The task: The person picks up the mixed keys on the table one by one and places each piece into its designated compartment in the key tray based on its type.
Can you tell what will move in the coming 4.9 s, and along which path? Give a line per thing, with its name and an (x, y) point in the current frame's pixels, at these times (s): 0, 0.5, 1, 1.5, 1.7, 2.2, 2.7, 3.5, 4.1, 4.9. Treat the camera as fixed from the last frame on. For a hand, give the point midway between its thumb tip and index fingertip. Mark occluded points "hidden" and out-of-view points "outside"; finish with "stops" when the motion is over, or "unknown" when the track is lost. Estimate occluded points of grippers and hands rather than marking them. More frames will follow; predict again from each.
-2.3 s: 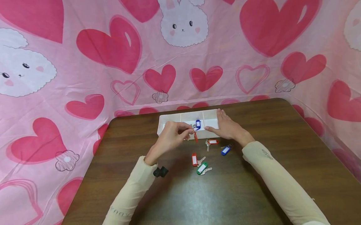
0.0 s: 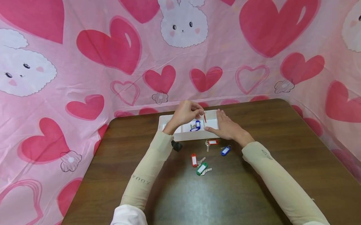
key with red tag: (205, 117) (206, 115) (208, 114) (209, 113) (210, 113) (212, 114) (212, 114) (211, 123) stops
left hand: (204, 112) (205, 109) (207, 107) (208, 106) (209, 106) (211, 107) (211, 108) (208, 108) (201, 110) (192, 112)

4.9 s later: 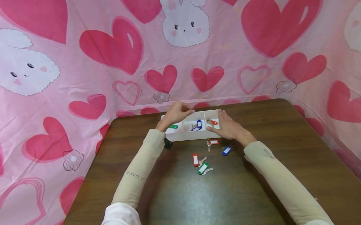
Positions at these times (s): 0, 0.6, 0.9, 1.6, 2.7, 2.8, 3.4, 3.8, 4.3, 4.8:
left hand: (194, 112) (183, 116) (179, 119) (173, 122) (169, 122) stops

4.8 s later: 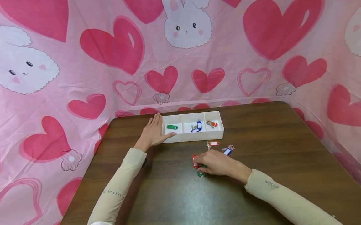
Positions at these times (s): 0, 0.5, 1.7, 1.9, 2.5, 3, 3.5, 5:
key with red tag: (195, 162) (195, 162) (196, 160) (196, 159) (196, 158) (195, 161) (195, 161) (205, 147)
right hand: (197, 171) (198, 173) (202, 168) (203, 167) (202, 165) (200, 165) (198, 164) (205, 144)

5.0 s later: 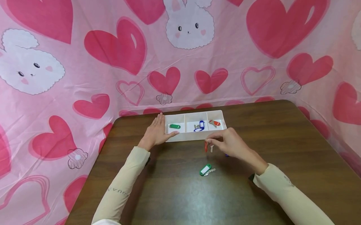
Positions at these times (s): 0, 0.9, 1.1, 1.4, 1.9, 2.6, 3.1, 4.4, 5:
key with red tag: (207, 146) (208, 132) (209, 130) (210, 127) (211, 123) (212, 118) (211, 117) (211, 116) (214, 116)
right hand: (207, 143) (210, 128) (210, 125) (211, 121) (213, 116) (213, 111) (212, 110) (213, 109) (216, 110)

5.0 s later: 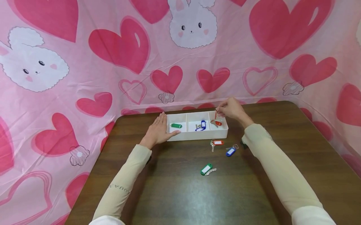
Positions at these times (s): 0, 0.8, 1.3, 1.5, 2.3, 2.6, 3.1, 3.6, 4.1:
key with red tag: (216, 116) (218, 119) (215, 123) stops
right hand: (218, 110) (218, 111) (218, 112) (218, 113) (219, 117) (215, 122) (210, 134) (206, 147) (205, 157)

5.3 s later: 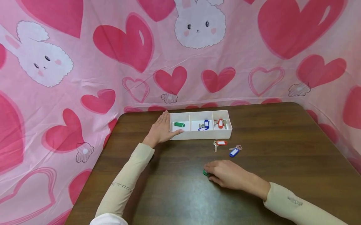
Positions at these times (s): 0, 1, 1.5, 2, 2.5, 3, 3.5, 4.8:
key with green tag: (206, 173) (207, 174) (207, 173) (209, 168) (204, 159) (199, 156) (204, 150) (198, 129)
right hand: (208, 177) (211, 179) (212, 178) (213, 174) (208, 167) (204, 158) (205, 148) (198, 125)

